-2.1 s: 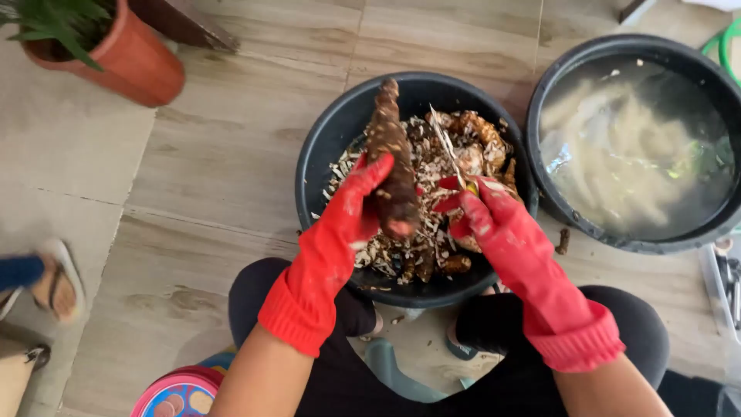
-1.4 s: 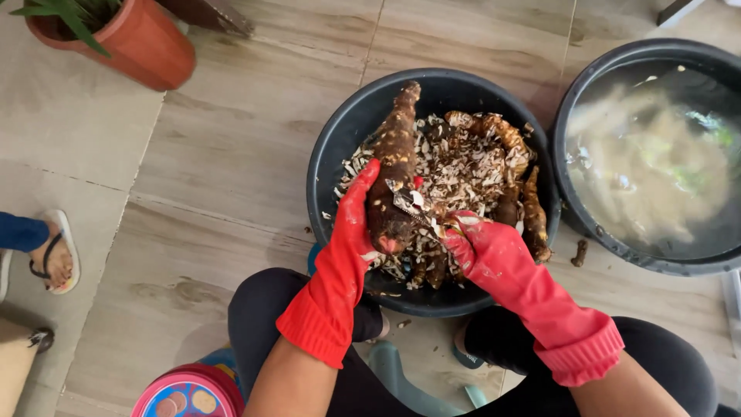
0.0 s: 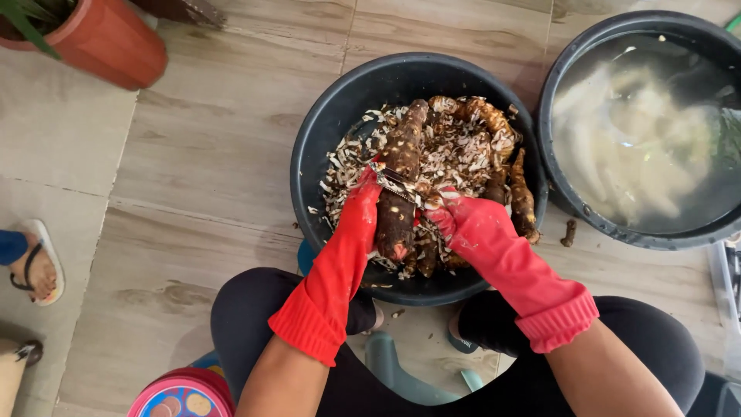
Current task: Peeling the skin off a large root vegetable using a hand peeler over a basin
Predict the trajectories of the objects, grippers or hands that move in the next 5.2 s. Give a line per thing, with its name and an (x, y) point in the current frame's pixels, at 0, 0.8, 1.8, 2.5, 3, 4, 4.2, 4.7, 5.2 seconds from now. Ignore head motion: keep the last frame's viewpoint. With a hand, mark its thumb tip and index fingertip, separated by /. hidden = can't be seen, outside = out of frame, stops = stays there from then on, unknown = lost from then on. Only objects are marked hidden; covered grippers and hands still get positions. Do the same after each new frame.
large tapered cassava root: (401, 181) (395, 172) (413, 181) (405, 176) (415, 185) (422, 190) (420, 194) (431, 195) (434, 206)
metal hand peeler: (415, 193) (413, 194) (413, 197) (417, 200) (430, 166) (437, 161) (435, 163) (463, 131) (473, 127)
left hand: (389, 176)/(391, 160) (378, 155)/(373, 143) (432, 206)/(403, 157) (440, 214)/(394, 149) (438, 226)/(397, 157) (429, 232)/(414, 172) (421, 230)/(417, 179) (446, 240)/(417, 167) (448, 253)/(422, 175)
right hand: (437, 220)/(445, 215) (434, 197)/(442, 203) (430, 225)/(437, 202) (434, 222)/(441, 214) (456, 199)/(450, 189) (460, 181)/(460, 190) (459, 185)/(456, 196) (466, 177)/(467, 186) (454, 186)/(462, 175)

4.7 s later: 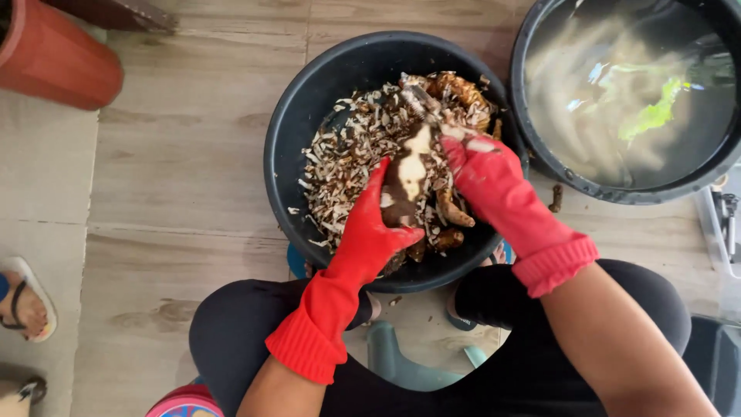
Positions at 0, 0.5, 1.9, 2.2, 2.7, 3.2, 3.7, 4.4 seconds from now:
large tapered cassava root: (405, 185) (409, 196) (382, 171) (399, 179) (387, 171) (392, 184) (358, 158) (384, 178)
metal hand peeler: (434, 114) (443, 108) (384, 188) (431, 110) (475, 81) (413, 136) (384, 186) (411, 143)
left hand: (424, 230)/(388, 158) (428, 242)/(394, 165) (396, 210)/(365, 159) (414, 222)/(385, 158) (398, 217)/(376, 157) (390, 219)/(380, 166) (377, 193)/(345, 144) (400, 213)/(374, 160)
right hand: (442, 160)/(445, 169) (431, 171)/(439, 159) (417, 190)/(415, 181) (484, 119)/(480, 125) (469, 121)/(469, 138) (422, 153)/(427, 164) (412, 210)/(419, 215) (445, 167)/(428, 167)

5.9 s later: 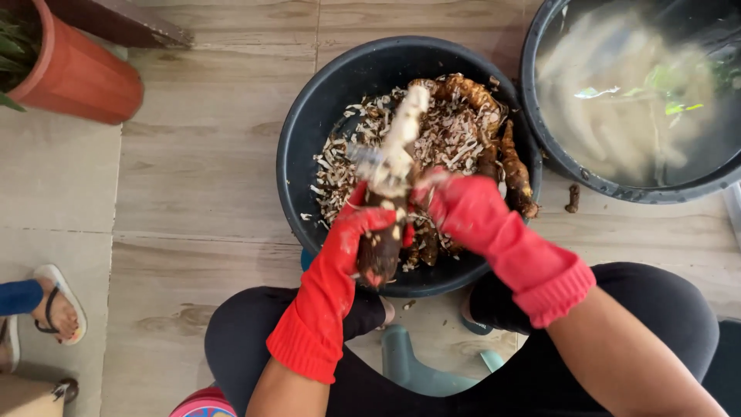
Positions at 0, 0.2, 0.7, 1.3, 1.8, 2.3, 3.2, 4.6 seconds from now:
large tapered cassava root: (390, 185) (406, 204) (393, 190) (383, 184) (358, 173) (397, 196) (397, 185) (358, 177)
metal hand peeler: (396, 171) (455, 91) (467, 86) (385, 164) (387, 194) (415, 132) (397, 162) (387, 197)
left hand: (395, 218)/(384, 176) (410, 236)/(399, 184) (402, 223)/(386, 174) (370, 174)/(380, 183) (348, 168)/(371, 176) (380, 178)/(395, 188) (400, 180)/(396, 167) (348, 164)/(359, 165)
right hand: (427, 199)/(425, 206) (450, 149)/(444, 157) (477, 114)/(470, 119) (404, 192)/(411, 186) (405, 227)/(411, 234) (420, 193)/(421, 203) (440, 148)/(450, 152) (408, 220)/(416, 215)

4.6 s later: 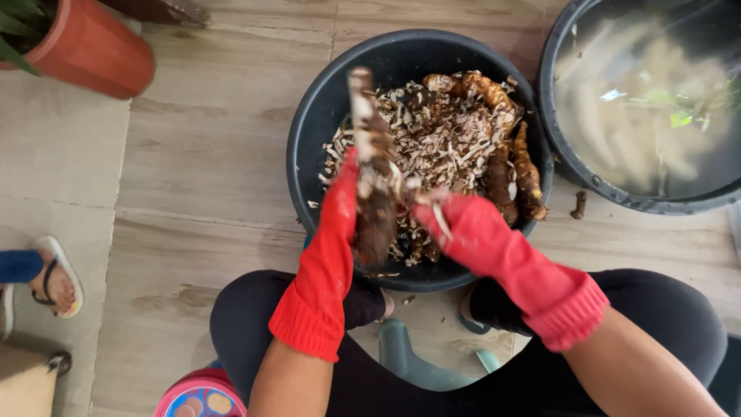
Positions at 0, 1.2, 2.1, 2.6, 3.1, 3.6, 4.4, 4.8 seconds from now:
large tapered cassava root: (373, 168) (404, 181) (424, 193) (373, 177) (391, 177) (411, 199) (421, 207) (413, 189)
metal hand peeler: (401, 190) (408, 186) (464, 100) (392, 212) (404, 181) (425, 150) (463, 108) (466, 110)
left hand: (365, 154)/(373, 157) (401, 188)/(399, 172) (421, 183)/(418, 159) (379, 168)/(411, 181) (376, 162)/(399, 178) (404, 175)/(424, 187) (422, 207)/(425, 177) (416, 202)/(410, 154)
right hand: (420, 214)/(427, 210) (440, 178)/(456, 198) (483, 138)/(473, 145) (416, 223)/(424, 230) (421, 215)/(425, 214) (446, 168)/(443, 193) (462, 149)/(467, 158) (458, 172)/(464, 172)

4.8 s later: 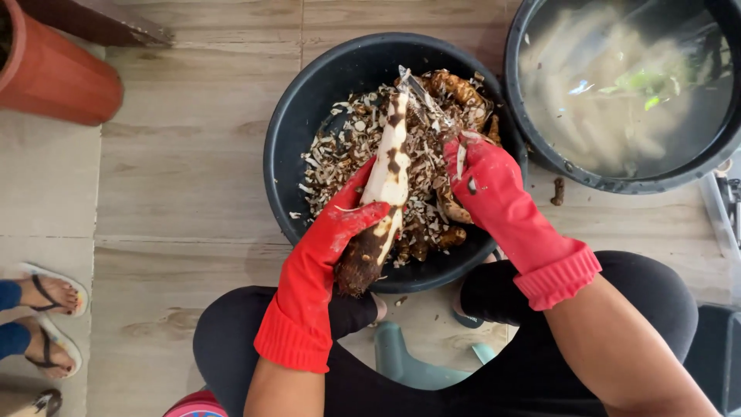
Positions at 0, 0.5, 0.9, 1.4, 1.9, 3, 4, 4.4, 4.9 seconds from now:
large tapered cassava root: (384, 192) (389, 210) (394, 210) (373, 193) (383, 197) (358, 184) (363, 189) (366, 187) (390, 199)
metal hand peeler: (431, 109) (410, 130) (418, 121) (401, 154) (410, 144) (385, 171) (376, 187) (375, 189) (409, 130)
left hand: (388, 205)/(379, 157) (405, 230)/(395, 172) (415, 238)/(398, 176) (397, 205)/(364, 155) (394, 204)/(381, 162) (348, 173)/(378, 189) (360, 174)/(363, 159) (351, 172)/(369, 172) (380, 190)/(383, 164)
right hand: (430, 171)/(436, 170) (427, 184)/(430, 180) (481, 116)/(482, 111) (442, 165)/(443, 159) (429, 163)/(435, 178) (408, 195)/(410, 187) (398, 217)/(404, 207) (394, 203)/(404, 205) (418, 171)/(431, 178)

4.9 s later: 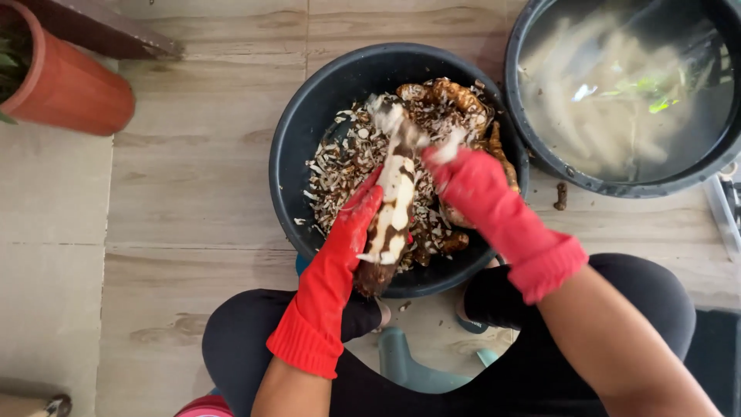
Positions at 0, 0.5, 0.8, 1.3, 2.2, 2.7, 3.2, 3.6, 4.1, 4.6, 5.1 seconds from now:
large tapered cassava root: (393, 203) (384, 197) (387, 200) (391, 198) (384, 193) (391, 202) (394, 209) (389, 208) (366, 207) (383, 206) (383, 197)
metal hand peeler: (411, 136) (392, 150) (402, 143) (398, 165) (400, 153) (423, 109) (444, 88) (441, 93) (416, 143) (391, 203) (394, 202)
left hand: (383, 194)/(385, 169) (385, 194)/(384, 169) (391, 197)/(393, 174) (407, 220)/(402, 179) (396, 212)/(388, 167) (401, 217)/(392, 164) (380, 224)/(400, 179) (373, 222)/(405, 184) (328, 181)/(382, 187) (364, 193)/(383, 192) (352, 182)/(373, 178)
right hand: (420, 176)/(433, 182) (414, 178)/(423, 172) (421, 184)/(430, 189) (421, 186)/(430, 196) (456, 140)/(443, 148) (458, 147)/(452, 150) (448, 145)/(435, 164) (452, 129)/(445, 150) (442, 189)/(434, 196) (415, 238)/(417, 224) (404, 233)/(410, 224)

